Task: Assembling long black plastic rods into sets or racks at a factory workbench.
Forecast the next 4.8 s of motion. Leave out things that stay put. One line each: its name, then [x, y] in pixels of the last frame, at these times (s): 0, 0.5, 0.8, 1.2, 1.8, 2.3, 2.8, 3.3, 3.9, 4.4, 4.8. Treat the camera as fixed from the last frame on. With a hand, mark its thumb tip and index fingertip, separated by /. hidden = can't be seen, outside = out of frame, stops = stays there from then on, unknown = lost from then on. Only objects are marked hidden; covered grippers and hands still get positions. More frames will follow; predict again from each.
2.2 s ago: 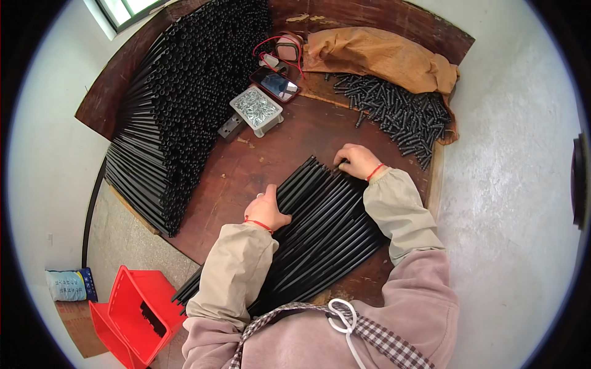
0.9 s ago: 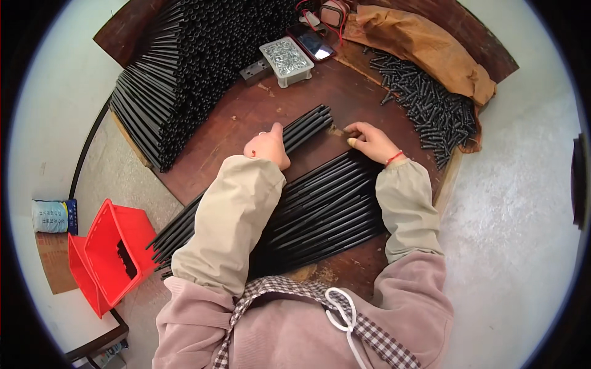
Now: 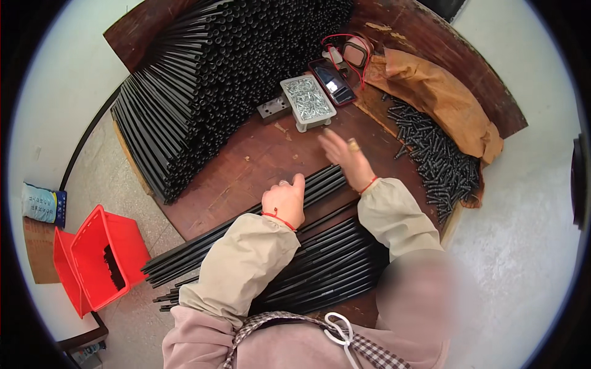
bundle of long black rods: [259, 214] [255, 212] [252, 213] [171, 192] [90, 149] [149, 97] [161, 93] [163, 109] [163, 109] hidden hidden
left hand: [287, 200]/[292, 187] [291, 195]/[293, 177] [300, 196]/[298, 179] [192, 173]/[171, 137] [97, 147]/[74, 123] [180, 111]/[182, 94] [181, 108]/[185, 93] [171, 116]/[184, 102] [157, 96]/[148, 87] [162, 95]/[156, 83] [174, 93]/[163, 83]
right hand: [343, 146]/[320, 138] [371, 165]/[358, 167] [330, 178]/[313, 184] [151, 142]/[155, 134] [58, 148]/[70, 123] [185, 113]/[184, 105] [172, 132]/[172, 124] [186, 134]/[173, 100] [196, 138]/[188, 103] [209, 135]/[227, 108] [191, 135]/[209, 111]

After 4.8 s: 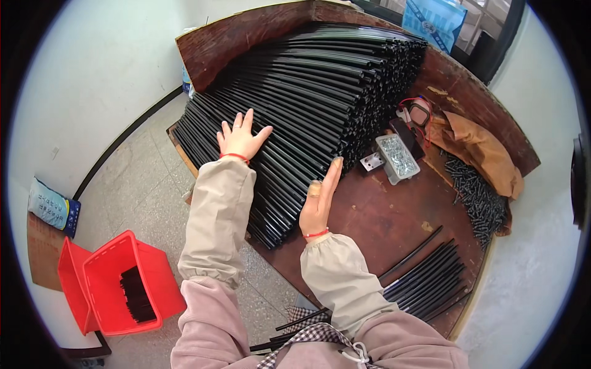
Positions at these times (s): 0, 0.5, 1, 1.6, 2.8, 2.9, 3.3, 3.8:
spread of long black rods: [392, 293] [392, 293] [392, 293] [366, 325] [392, 269] [394, 261] [390, 264] [394, 268]
left hand: [269, 132]/[251, 118] [270, 130]/[250, 119] [283, 134]/[263, 123] [306, 324]/[313, 292] [367, 224]/[372, 205] [366, 217]/[371, 202] [367, 226]/[373, 214] [390, 214]/[393, 209]
right hand: [316, 183]/[334, 162] [323, 182]/[342, 161] [322, 176]/[339, 158] [397, 330]/[379, 304] [430, 221]/[431, 208] [445, 202]/[449, 195] [432, 198]/[430, 189] [428, 194]/[424, 190]

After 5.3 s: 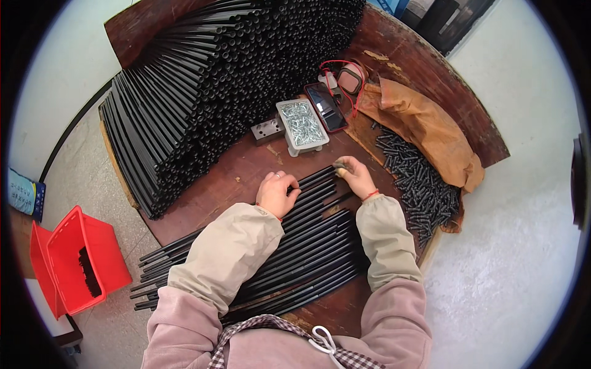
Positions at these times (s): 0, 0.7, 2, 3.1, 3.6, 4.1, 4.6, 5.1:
bundle of long black rods: [263, 201] [263, 200] [262, 204] [259, 203] [258, 206] [257, 208] stops
left hand: [295, 192]/[294, 189] [295, 192]/[294, 189] [288, 202]/[282, 191] [290, 198]/[285, 186] [285, 208]/[279, 195] [284, 207]/[278, 196] [279, 216]/[272, 206] [281, 213]/[276, 202]
right hand: [341, 174]/[337, 166] [341, 170]/[334, 165] [347, 182]/[344, 176] [339, 174]/[333, 168] [348, 181]/[344, 172] [335, 182]/[331, 171] [345, 185]/[343, 175] [336, 187]/[328, 180]

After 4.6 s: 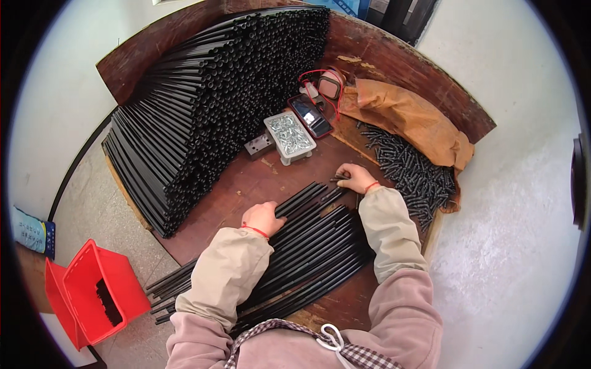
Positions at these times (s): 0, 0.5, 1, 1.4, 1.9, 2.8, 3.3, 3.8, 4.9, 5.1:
bundle of long black rods: [257, 223] [258, 221] [248, 234] [242, 227] [238, 226] [251, 228] [255, 233] [254, 232] [243, 234] [245, 235]
left hand: [279, 222]/[272, 213] [281, 218]/[276, 209] [267, 234]/[260, 225] [267, 226]/[259, 222] [267, 224]/[260, 220] [275, 227]/[267, 218] [280, 232]/[269, 224] [278, 232]/[266, 226] [262, 235]/[255, 228] [263, 235]/[256, 227]
right hand: [338, 184]/[335, 175] [329, 187]/[320, 181] [325, 196]/[316, 190] [318, 186]/[312, 181] [319, 187]/[314, 181] [338, 193]/[333, 188] [335, 199]/[329, 195] [331, 199]/[322, 194] [321, 196]/[313, 190] [334, 192]/[324, 180]

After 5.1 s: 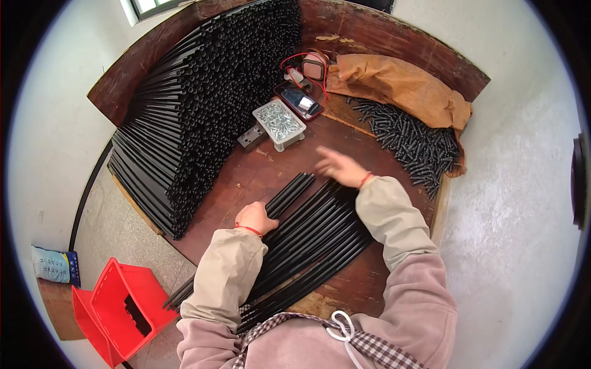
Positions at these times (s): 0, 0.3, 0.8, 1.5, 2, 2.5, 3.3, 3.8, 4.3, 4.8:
bundle of long black rods: [251, 226] [252, 221] [261, 220] [264, 222] [262, 215] [257, 213] [260, 217] [262, 215] [262, 215] [250, 235]
left hand: [269, 224]/[262, 217] [274, 221]/[267, 213] [282, 217]/[274, 210] [286, 218]/[277, 210] [279, 212]/[271, 202] [276, 212]/[271, 201] [278, 216]/[272, 204] [279, 215]/[273, 203] [281, 216]/[273, 202] [270, 236]/[263, 219]
right hand: [333, 171]/[321, 161] [361, 172]/[359, 168] [339, 172]/[332, 170] [349, 172]/[340, 166] [382, 142]/[380, 133] [362, 163]/[353, 153] [334, 165]/[329, 161] [342, 164]/[337, 159] [338, 166]/[332, 160] [336, 178]/[329, 175]

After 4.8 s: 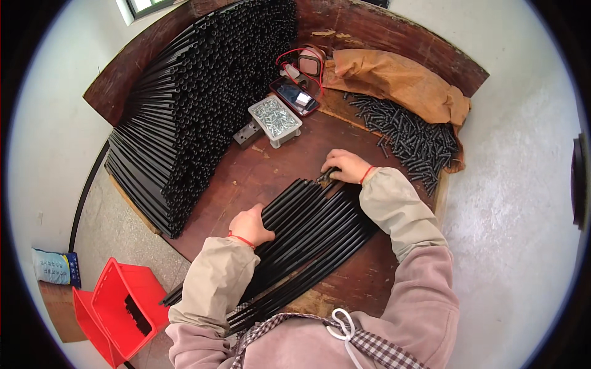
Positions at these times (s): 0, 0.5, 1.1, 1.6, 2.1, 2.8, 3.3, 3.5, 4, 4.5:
bundle of long black rods: [248, 232] [240, 220] [246, 223] [248, 225] [251, 228] [255, 229] [253, 229] stops
left hand: [267, 234]/[261, 217] [261, 221]/[253, 209] [265, 224]/[257, 210] stops
right hand: [334, 175]/[327, 171] [323, 167]/[317, 163] [323, 168]/[316, 164] [322, 170]/[313, 166] [319, 168]/[314, 164] [325, 174]/[320, 169] [328, 170]/[322, 168] stops

